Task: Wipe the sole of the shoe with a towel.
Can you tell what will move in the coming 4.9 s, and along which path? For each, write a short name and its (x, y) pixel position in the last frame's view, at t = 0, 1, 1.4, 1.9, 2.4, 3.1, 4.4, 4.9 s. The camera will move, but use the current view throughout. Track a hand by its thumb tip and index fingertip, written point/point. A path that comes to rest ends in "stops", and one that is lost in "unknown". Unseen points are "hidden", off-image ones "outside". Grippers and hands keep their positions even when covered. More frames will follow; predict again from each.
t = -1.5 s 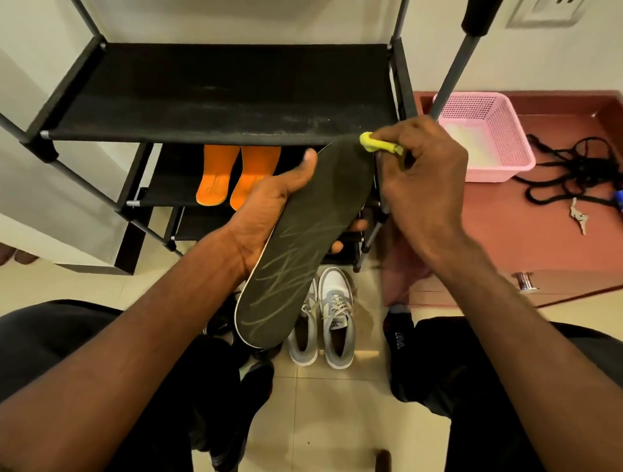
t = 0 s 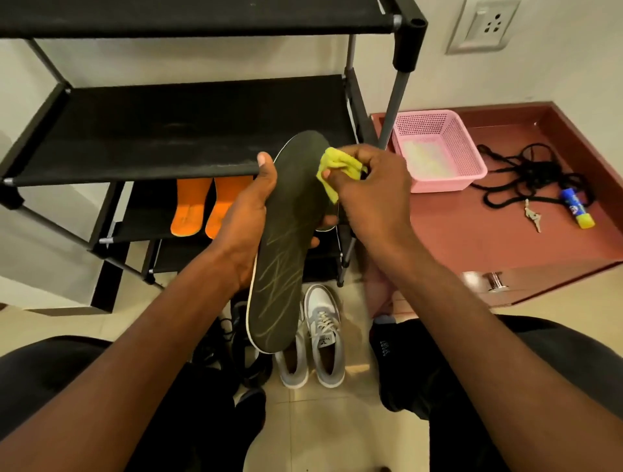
dark grey insole: (288, 238) (271, 246) (269, 246) (265, 231) (262, 252) (255, 233) (261, 216) (264, 219)
yellow cloth: (337, 168) (309, 150) (310, 154) (293, 195) (290, 157) (245, 221) (277, 207) (267, 187)
left hand: (269, 154)/(316, 177) (255, 158)/(313, 183) (258, 173)/(285, 183) (258, 157)/(300, 165) (260, 170)/(306, 183) (232, 151)/(284, 164) (250, 158)/(265, 172) (249, 146)/(256, 167)
right hand: (333, 169)/(333, 155) (322, 154)/(311, 141) (318, 161)/(311, 144) (298, 198)/(289, 176) (294, 166)/(289, 147) (254, 226)/(240, 211) (288, 208)/(276, 194) (275, 187)/(266, 170)

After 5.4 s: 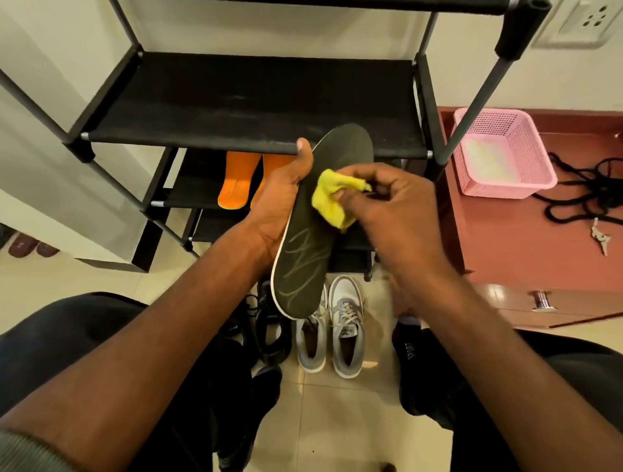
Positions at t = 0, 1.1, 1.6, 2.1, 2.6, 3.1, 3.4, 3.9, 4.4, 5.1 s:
dark grey insole: (310, 221) (322, 222) (334, 207) (306, 210) (322, 201) (328, 215) (325, 218) (324, 217) (324, 221) (317, 221)
yellow cloth: (333, 197) (414, 150) (364, 159) (319, 187) (334, 178) (383, 139) (366, 140) (384, 154) (382, 148) (327, 172)
left hand: (313, 131)/(341, 166) (335, 154)/(363, 167) (330, 144)/(366, 154) (311, 140)/(350, 148) (315, 138)/(358, 154) (330, 149)/(373, 164) (330, 153)/(358, 147) (336, 144)/(360, 139) (330, 144)/(371, 166) (311, 139)/(368, 169)
right hand: (340, 193)/(340, 175) (396, 153)/(413, 127) (368, 163)/(364, 147) (321, 194)/(319, 174) (337, 186)/(329, 167) (387, 143)/(382, 125) (374, 137)/(378, 115) (363, 163)/(381, 145) (385, 152)/(379, 138) (335, 185)/(324, 167)

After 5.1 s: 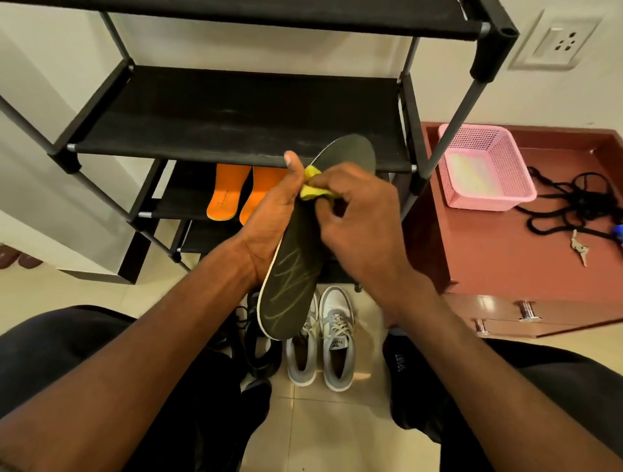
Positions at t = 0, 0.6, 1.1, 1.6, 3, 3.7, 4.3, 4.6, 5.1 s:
dark grey insole: (304, 234) (312, 225) (300, 211) (305, 187) (298, 213) (327, 186) (316, 170) (315, 187) (322, 179)
yellow cloth: (313, 186) (351, 174) (310, 203) (298, 207) (313, 207) (358, 164) (289, 204) (329, 172) (337, 168)
left hand: (297, 154)/(353, 183) (301, 161)/(341, 182) (284, 148)/(332, 159) (291, 148)/(329, 163) (300, 161)/(326, 168) (309, 160)/(353, 175) (292, 151)/(335, 169) (305, 157)/(344, 175) (310, 154)/(353, 165)
right hand: (322, 199)/(311, 181) (364, 185)/(352, 172) (322, 213)/(317, 202) (302, 215)/(296, 200) (322, 220)/(311, 203) (350, 170)/(354, 152) (298, 214)/(291, 197) (328, 179)/(325, 165) (339, 172)/(335, 159)

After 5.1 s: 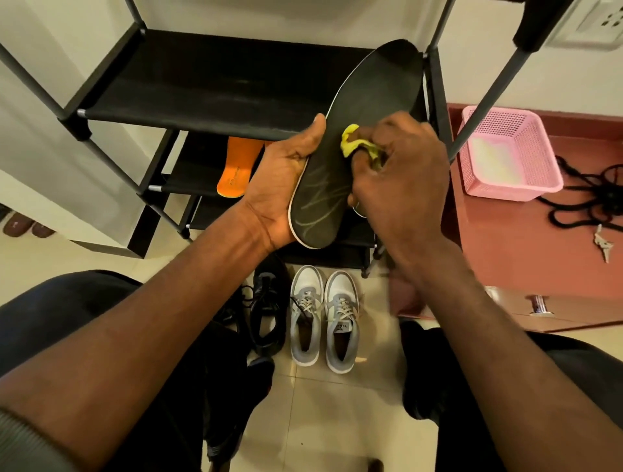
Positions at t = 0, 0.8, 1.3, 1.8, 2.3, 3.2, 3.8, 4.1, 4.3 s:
dark grey insole: (341, 154) (333, 136) (349, 144) (343, 139) (331, 128) (331, 177) (336, 176) (333, 174) (335, 163)
yellow cloth: (356, 143) (296, 178) (368, 111) (361, 119) (314, 166) (361, 145) (376, 152) (367, 153) (388, 145)
left hand: (329, 126)/(376, 138) (312, 121)/(353, 139) (335, 116)/(379, 128) (327, 107)/(376, 124) (301, 109)/(329, 105) (358, 146)/(353, 147) (357, 146)/(357, 152) (351, 140)/(354, 149) (334, 130)/(344, 145)
right hand: (358, 147)/(354, 134) (303, 184)/(291, 171) (365, 116)/(357, 102) (362, 124)/(358, 107) (318, 166)/(314, 147) (373, 139)/(374, 128) (404, 127)/(383, 127) (381, 126)/(372, 136) (404, 124)/(386, 136)

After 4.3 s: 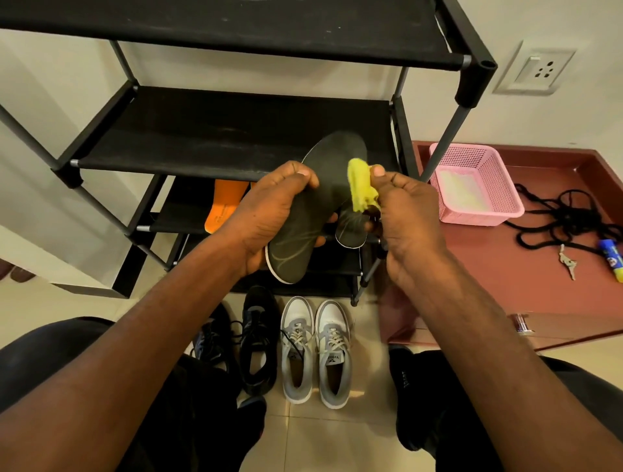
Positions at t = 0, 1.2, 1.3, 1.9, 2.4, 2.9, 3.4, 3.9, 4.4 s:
dark grey insole: (314, 202) (305, 212) (306, 212) (305, 215) (306, 217) (306, 198) (316, 183) (318, 182) (296, 188)
yellow cloth: (361, 185) (335, 196) (336, 196) (347, 182) (341, 192) (335, 191) (316, 206) (304, 221) (284, 252)
left hand: (312, 174)/(321, 187) (319, 190)/(318, 192) (320, 190)/(317, 191) (327, 193)/(318, 200) (319, 200)/(316, 208) (300, 170)/(327, 176) (304, 174)/(343, 194) (297, 167)/(332, 185) (275, 164)/(317, 171)
right hand: (373, 166)/(359, 177) (346, 190)/(349, 172) (354, 186)/(350, 173) (341, 184)/(350, 173) (343, 188)/(354, 178) (325, 195)/(326, 185) (310, 205)/(303, 195) (295, 216)/(295, 203) (271, 248)/(271, 235)

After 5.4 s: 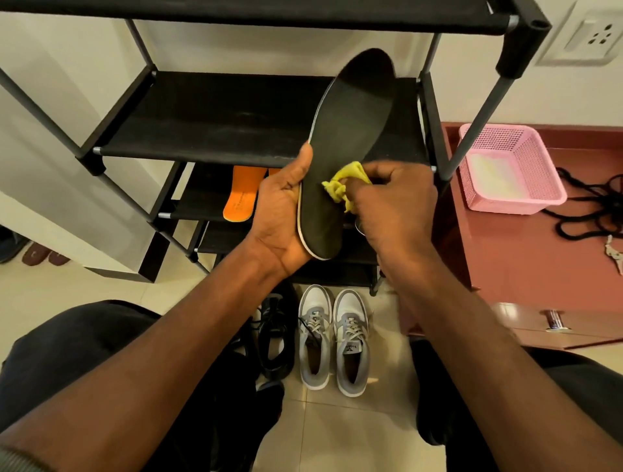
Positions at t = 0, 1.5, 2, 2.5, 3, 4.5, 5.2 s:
dark grey insole: (338, 156) (332, 181) (326, 149) (330, 177) (326, 172) (326, 194) (330, 209)
yellow cloth: (346, 183) (355, 163) (314, 230) (359, 170) (308, 223) (351, 184) (353, 184)
left hand: (310, 155)/(351, 157) (320, 169)/(338, 146) (295, 149)/(310, 140) (315, 168)/(335, 148) (296, 159)/(315, 143) (317, 178)/(348, 174) (317, 169)/(352, 176)
right hand: (346, 175)/(344, 169) (350, 165)/(347, 153) (302, 230)/(298, 214) (353, 172)/(348, 157) (301, 225)/(291, 210) (344, 186)/(338, 176) (344, 189)/(338, 188)

